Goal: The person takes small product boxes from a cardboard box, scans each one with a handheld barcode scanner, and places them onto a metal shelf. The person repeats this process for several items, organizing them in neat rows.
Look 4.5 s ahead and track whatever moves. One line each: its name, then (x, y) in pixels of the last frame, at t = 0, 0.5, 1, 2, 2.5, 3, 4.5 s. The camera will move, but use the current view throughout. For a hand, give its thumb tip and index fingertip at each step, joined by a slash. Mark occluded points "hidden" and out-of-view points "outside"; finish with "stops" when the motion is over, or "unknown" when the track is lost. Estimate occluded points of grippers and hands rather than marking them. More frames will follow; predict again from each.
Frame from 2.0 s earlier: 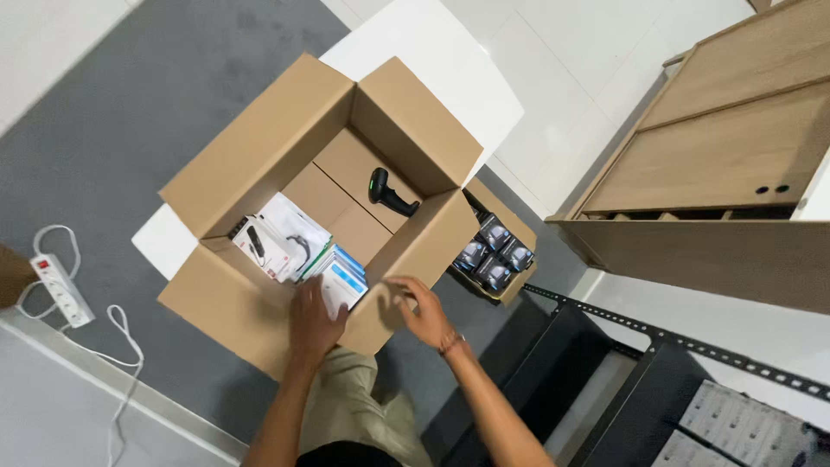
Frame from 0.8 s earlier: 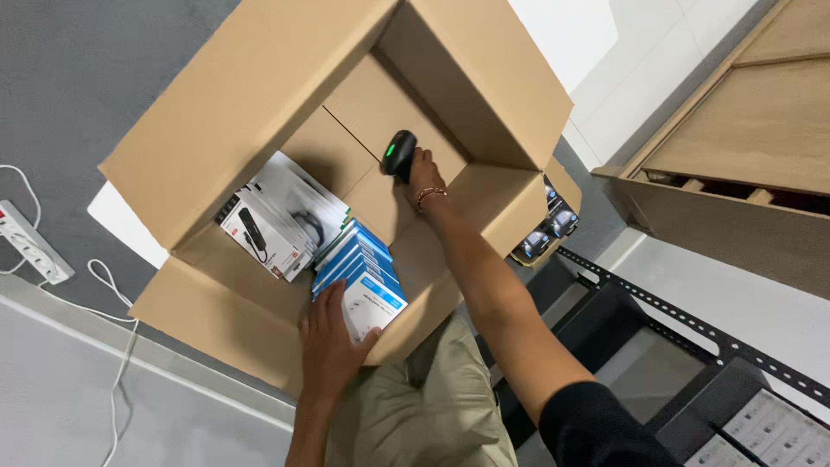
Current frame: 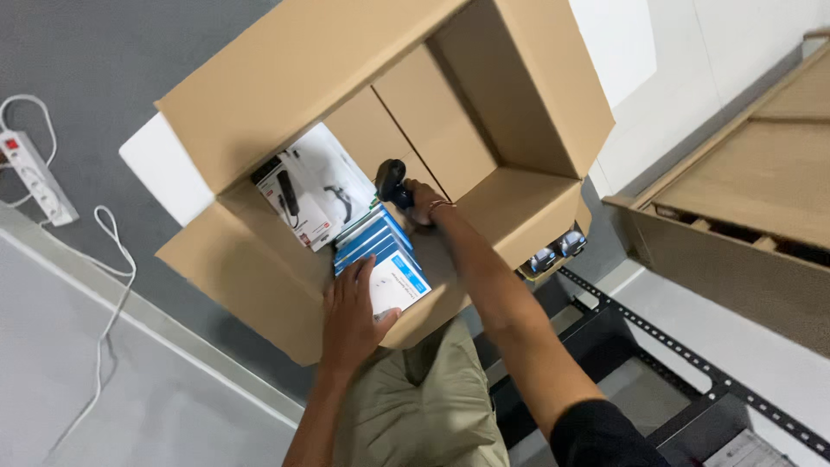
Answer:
black handheld barcode scanner: (396, 187) (446, 177) (578, 185) (582, 121) (461, 187) (398, 233) (404, 180)
left hand: (397, 307)/(373, 256) (401, 312)/(375, 258) (403, 311)/(374, 256) (410, 317)/(378, 257) (411, 308)/(377, 255) (405, 305)/(374, 256) (390, 287)/(366, 260)
right hand: (405, 213)/(407, 189) (439, 214)/(444, 189) (553, 210)/(582, 176) (560, 162)/(578, 124) (481, 217)/(474, 179) (426, 249)/(405, 224) (414, 172)/(419, 166)

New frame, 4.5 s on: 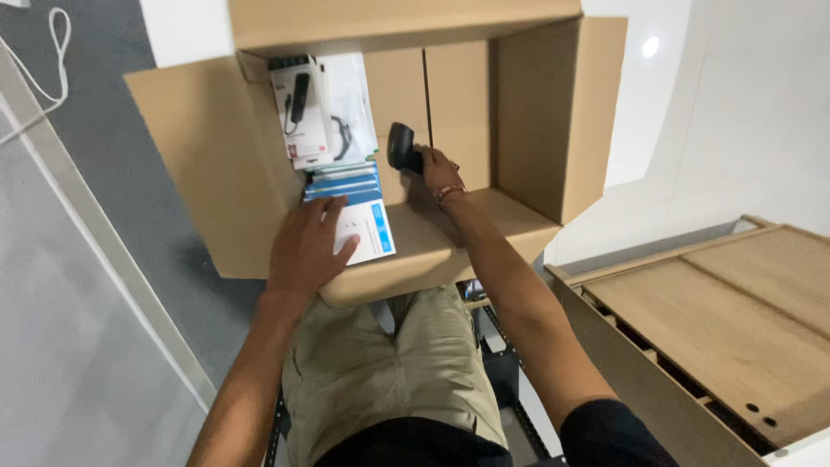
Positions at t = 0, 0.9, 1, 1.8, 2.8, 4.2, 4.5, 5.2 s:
white and blue Anker charger box: (361, 232) (356, 213) (341, 208) (360, 216) (396, 203) (353, 275) (353, 268) (285, 326)
left hand: (354, 239)/(346, 202) (281, 233)/(284, 185) (258, 222)/(289, 177) (297, 231)/(345, 176) (391, 294)/(320, 196) (252, 276)/(362, 252) (305, 294)/(358, 279) (241, 274)/(282, 246)
right hand: (422, 150)/(426, 148) (382, 239)/(413, 209) (364, 246)/(403, 216) (387, 286)/(420, 207) (458, 208)/(426, 172) (356, 341)/(397, 258) (385, 281)/(356, 222) (337, 353)/(390, 279)

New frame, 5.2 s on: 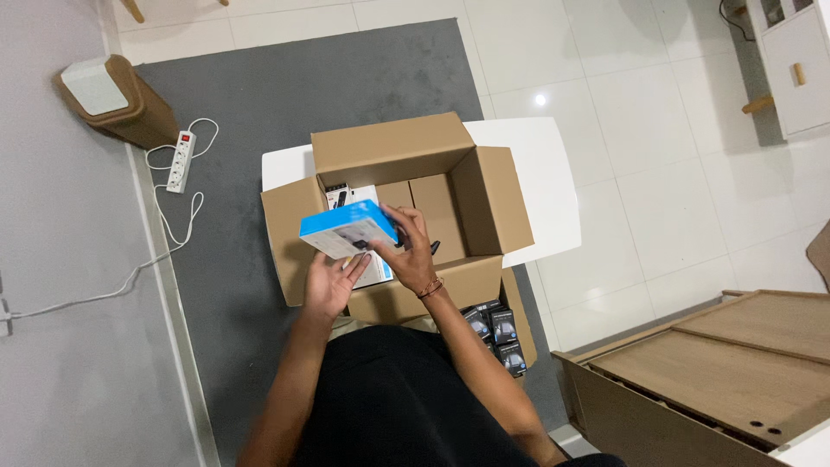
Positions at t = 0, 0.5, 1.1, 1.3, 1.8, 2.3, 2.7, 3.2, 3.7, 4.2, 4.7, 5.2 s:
black handheld barcode scanner: (421, 243) (421, 243) (421, 243) (421, 243) (421, 243) (421, 243) (409, 230) (411, 250) (416, 218) (408, 232) (406, 258) (401, 268)
white and blue Anker charger box: (348, 230) (350, 231) (378, 234) (391, 244) (374, 277) (389, 298) (390, 257) (378, 242) (367, 241) (366, 229) stops
left hand: (324, 239)/(340, 238) (292, 236)/(317, 239) (358, 260)/(345, 229) (377, 269)/(371, 239) (326, 266)/(361, 244) (360, 272)/(405, 268) (363, 238)/(387, 234) (352, 231)/(372, 223) (335, 229)/(359, 217) (342, 219)/(364, 210) stops
right hand: (367, 243)/(385, 201) (365, 244)/(374, 205) (371, 251)/(377, 221) (371, 264)/(370, 246) (378, 278)/(381, 250) (405, 297)/(384, 251) (421, 253)/(415, 232) (420, 258)/(417, 242) (409, 229)/(412, 223) (393, 236)/(393, 251) (393, 264)/(397, 281) (387, 276)/(392, 293)

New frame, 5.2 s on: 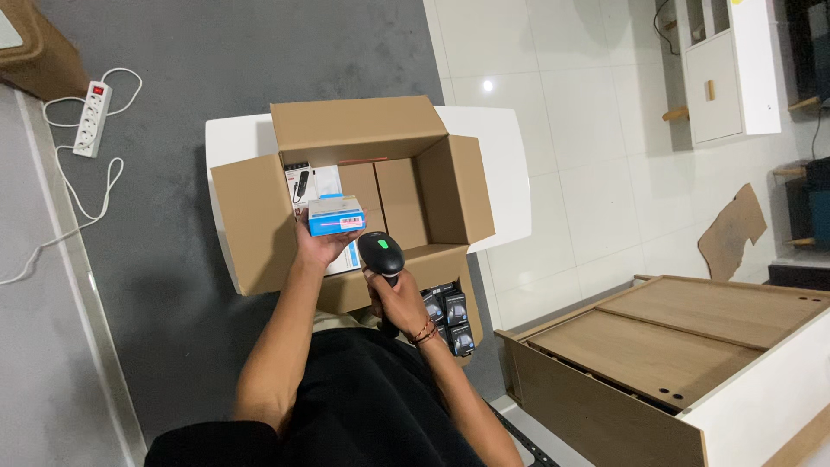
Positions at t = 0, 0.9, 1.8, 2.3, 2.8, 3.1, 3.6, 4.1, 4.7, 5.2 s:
black handheld barcode scanner: (383, 266) (397, 254) (362, 233) (362, 226) (369, 224) stops
white and blue Anker charger box: (335, 215) (328, 227) (326, 255) (324, 251) (341, 230) (348, 224) (336, 225) (416, 296) (404, 454) outside
left hand: (306, 202)/(337, 198) (297, 209)/(328, 204) (291, 242)/(310, 231) (294, 238)/(315, 226) (308, 221)/(329, 214) (324, 204)/(322, 203) (301, 186)/(337, 186) (407, 242)/(427, 258) (428, 410)/(428, 415) (439, 461)/(443, 461)
right hand: (367, 274)/(372, 291) (383, 264)/(386, 272) (374, 243)/(374, 240) (366, 234)/(368, 223) (349, 262)/(348, 223) (364, 235)/(358, 219) (323, 266)/(344, 226) (395, 316)/(437, 315) (373, 451)/outside outside

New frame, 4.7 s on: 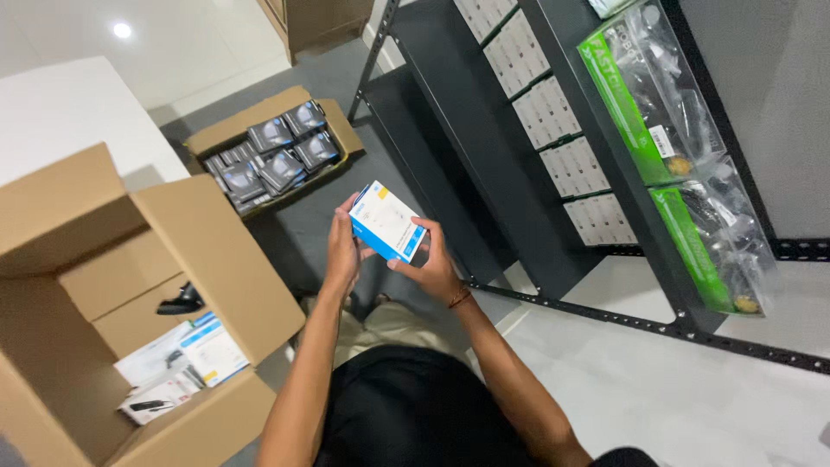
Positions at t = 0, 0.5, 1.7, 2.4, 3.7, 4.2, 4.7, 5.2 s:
white and blue Anker charger box: (388, 223) (423, 185) (443, 60) (446, 50) (455, 31) (454, 23) (448, 26) (438, 27)
left hand: (338, 211)/(351, 197) (391, 178)/(394, 169) (421, 57)/(416, 44) (418, 56)/(421, 50) (420, 56)/(446, 49) (415, 56)/(443, 43) (408, 55)/(431, 37) (343, 93)/(350, 80)
right hand: (385, 265)/(413, 220) (418, 219)/(446, 186) (435, 92)/(458, 65) (443, 87)/(449, 66) (453, 65)/(461, 42) (453, 59)/(460, 35) (446, 63)/(470, 30) (396, 98)/(393, 88)

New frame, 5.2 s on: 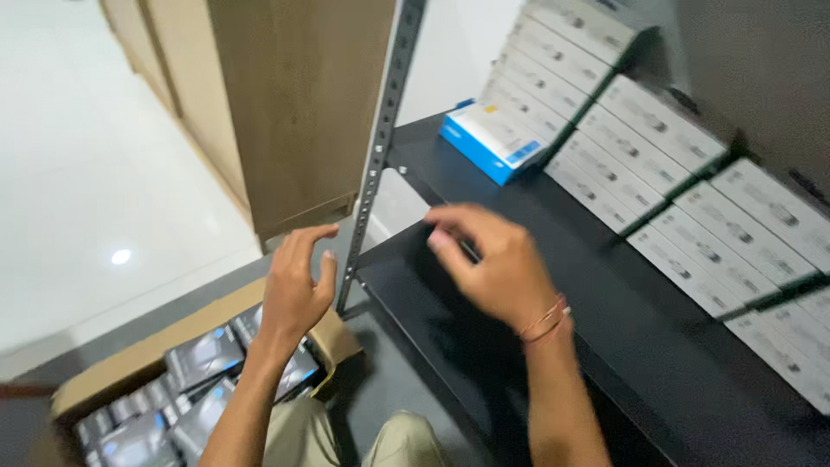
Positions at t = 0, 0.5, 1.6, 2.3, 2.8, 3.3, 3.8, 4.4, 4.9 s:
left hand: (324, 253)/(337, 229) (182, 410)/(184, 378) unknown
right hand: (433, 235)/(424, 216) (244, 428)/(230, 417) unknown

